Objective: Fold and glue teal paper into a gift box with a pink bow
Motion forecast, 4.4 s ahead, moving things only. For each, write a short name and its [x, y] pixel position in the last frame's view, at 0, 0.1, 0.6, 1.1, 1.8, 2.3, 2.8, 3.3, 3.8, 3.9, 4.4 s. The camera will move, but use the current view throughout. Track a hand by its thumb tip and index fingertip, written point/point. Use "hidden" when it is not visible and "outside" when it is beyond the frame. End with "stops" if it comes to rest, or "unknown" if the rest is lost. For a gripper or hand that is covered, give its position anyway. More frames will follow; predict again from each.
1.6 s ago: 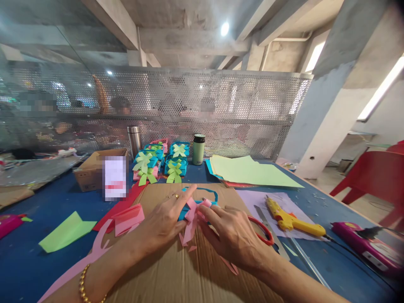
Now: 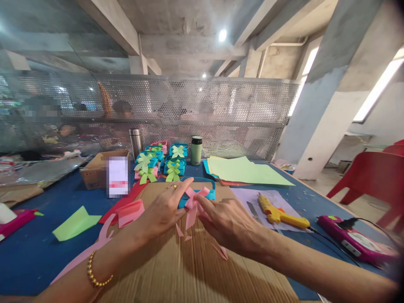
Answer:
teal gift box with pink bow: [194, 199] [195, 200] [199, 199] [192, 208] [192, 210] [191, 218] [170, 151] [179, 152] [176, 154] stops
left hand: [193, 205]/[194, 180] [192, 204]/[192, 178] [198, 205]/[199, 179] [184, 213]/[190, 185] [181, 218]/[189, 191] [179, 218]/[188, 199] [166, 156]/[167, 142] [177, 151]/[177, 146] [174, 154]/[174, 149] stops
right hand: [205, 213]/[197, 204] [208, 212]/[201, 202] [211, 214]/[206, 206] [206, 223]/[198, 212] [205, 229]/[197, 221] [218, 216]/[208, 201] [237, 188]/[229, 182] [235, 193]/[229, 186] stops

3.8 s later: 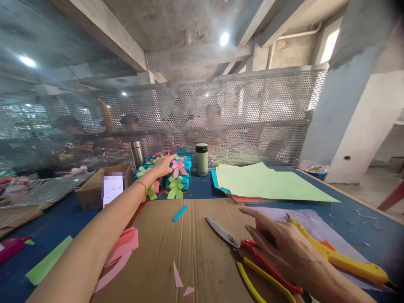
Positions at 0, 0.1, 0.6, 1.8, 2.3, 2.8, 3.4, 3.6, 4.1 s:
teal paper sheet: [215, 179] [215, 179] [215, 179] [215, 179] [215, 179] [215, 179] [219, 185] [220, 188] [227, 190]
left hand: [176, 166]/[175, 159] [175, 165]/[175, 159] [176, 168]/[178, 161] [242, 197]/[241, 190] [242, 195]/[241, 188] [241, 190]/[239, 183] [233, 184]/[232, 179] [223, 183]/[223, 178] [227, 181]/[225, 176]
right hand: [249, 225]/[240, 210] [248, 225]/[240, 210] [250, 224]/[240, 210] [252, 229]/[253, 240] [248, 228]/[249, 232] [252, 227]/[248, 232] [258, 231]/[255, 241] [262, 226]/[256, 232] [259, 227]/[259, 240]

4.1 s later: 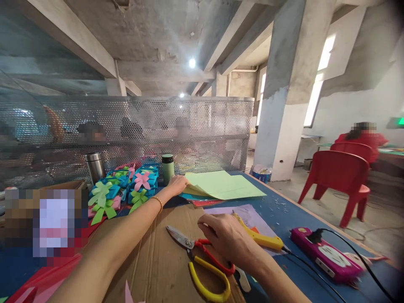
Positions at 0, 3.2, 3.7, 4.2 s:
teal paper sheet: [189, 195] [191, 185] [176, 167] [99, 163]
left hand: [189, 187]/[188, 182] [188, 166]/[186, 166] [168, 141]/[166, 147] [51, 147]/[46, 157]

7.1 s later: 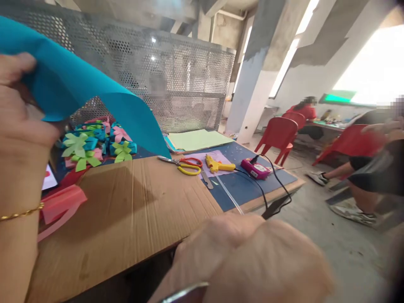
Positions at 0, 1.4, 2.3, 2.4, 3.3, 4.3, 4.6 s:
teal paper sheet: hidden [95, 113] [134, 207] [136, 212] [140, 199] [148, 191] [151, 189]

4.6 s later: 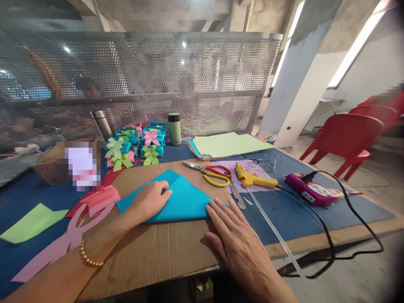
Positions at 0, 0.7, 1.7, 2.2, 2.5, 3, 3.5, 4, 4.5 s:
left hand: [169, 190]/[162, 195] [170, 187]/[167, 192] [172, 189]/[168, 194] [174, 190]/[169, 193] [173, 191]/[169, 193] [173, 191]/[168, 193] [173, 190]/[169, 193] [173, 189]/[169, 192] [175, 189]/[175, 183]
right hand: [207, 231]/[205, 209] [206, 230]/[206, 207] [207, 234]/[208, 213] [211, 235]/[209, 216] stops

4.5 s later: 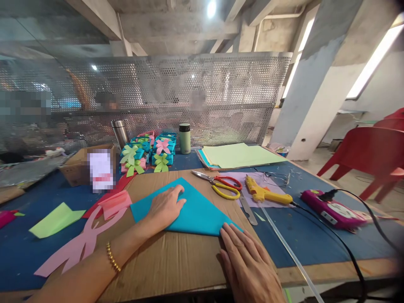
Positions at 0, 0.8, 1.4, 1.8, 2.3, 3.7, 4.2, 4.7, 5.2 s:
teal paper sheet: [185, 210] [190, 211] [189, 209] [178, 207] [176, 205] [180, 204] stops
left hand: [183, 199]/[183, 192] [197, 207]/[192, 198] [200, 209]/[192, 198] [194, 204]/[190, 201] [192, 205]/[191, 200] [147, 215]/[145, 225] [141, 217]/[135, 203] [148, 217]/[140, 224] [151, 212]/[141, 206]
right hand: [222, 251]/[219, 230] [221, 256]/[220, 233] [219, 247]/[219, 231] [210, 218]/[204, 211] [202, 215]/[204, 214] [186, 207]/[195, 204] [186, 206]/[193, 199] [186, 206]/[191, 196] [186, 206]/[190, 195]

